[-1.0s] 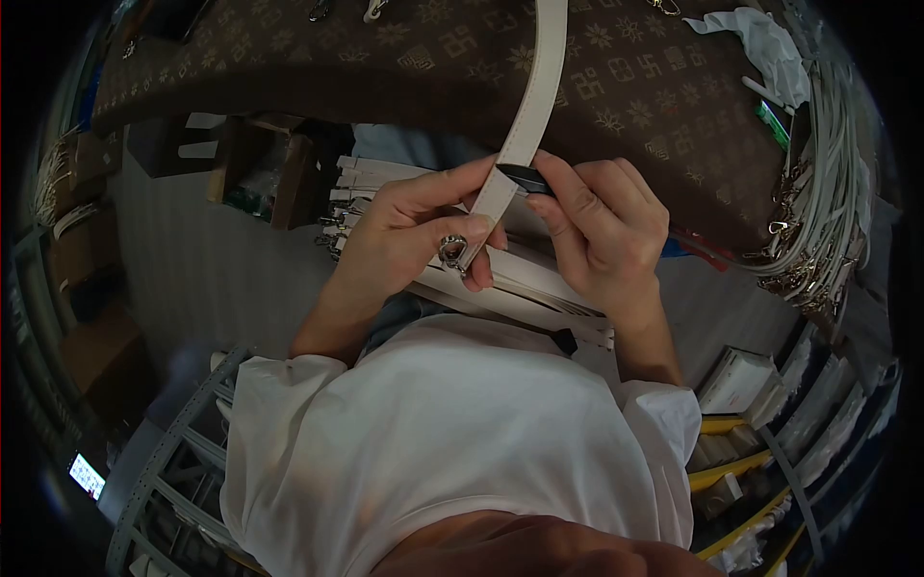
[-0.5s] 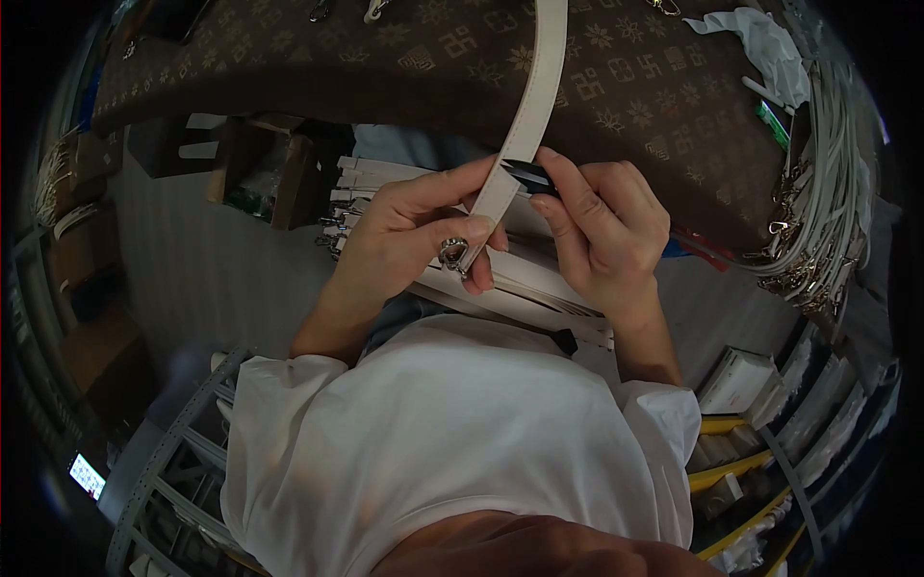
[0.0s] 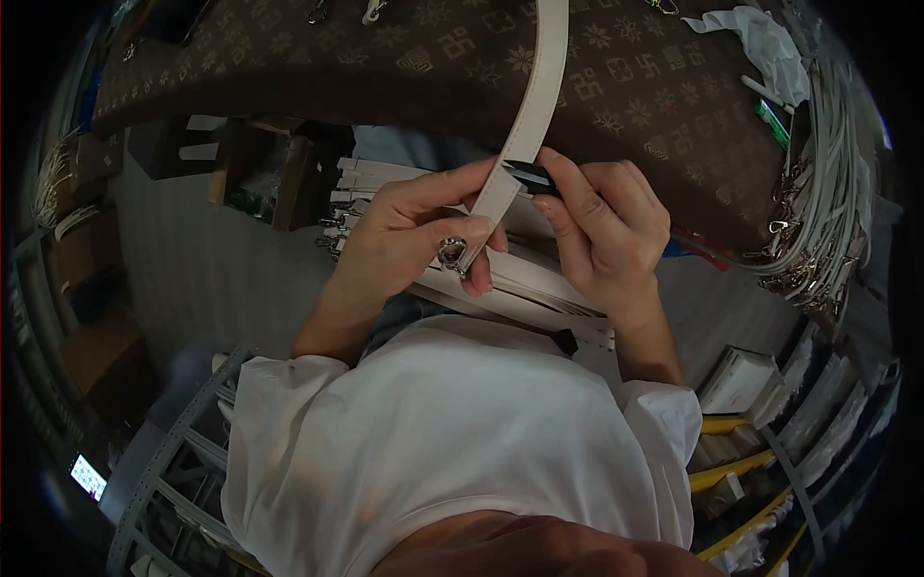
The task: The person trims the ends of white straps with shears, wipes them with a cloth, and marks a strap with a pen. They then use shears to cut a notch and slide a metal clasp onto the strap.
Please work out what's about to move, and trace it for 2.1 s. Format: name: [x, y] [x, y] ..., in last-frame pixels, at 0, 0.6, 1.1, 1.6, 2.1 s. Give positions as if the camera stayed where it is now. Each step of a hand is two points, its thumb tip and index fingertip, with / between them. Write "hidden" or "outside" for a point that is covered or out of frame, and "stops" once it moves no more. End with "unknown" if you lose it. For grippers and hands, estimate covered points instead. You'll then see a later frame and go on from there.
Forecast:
small black thread snips: [543, 180] [537, 182] [587, 168] [572, 152] [556, 182]
left hand: [481, 225]/[505, 161] [479, 229]/[501, 164] [477, 225]/[502, 166] [469, 221]/[507, 203] [486, 231]/[488, 222]
right hand: [536, 201]/[548, 154] [533, 202]/[544, 157] [541, 187]/[560, 144] [521, 154]/[503, 157] [508, 188]/[507, 184]

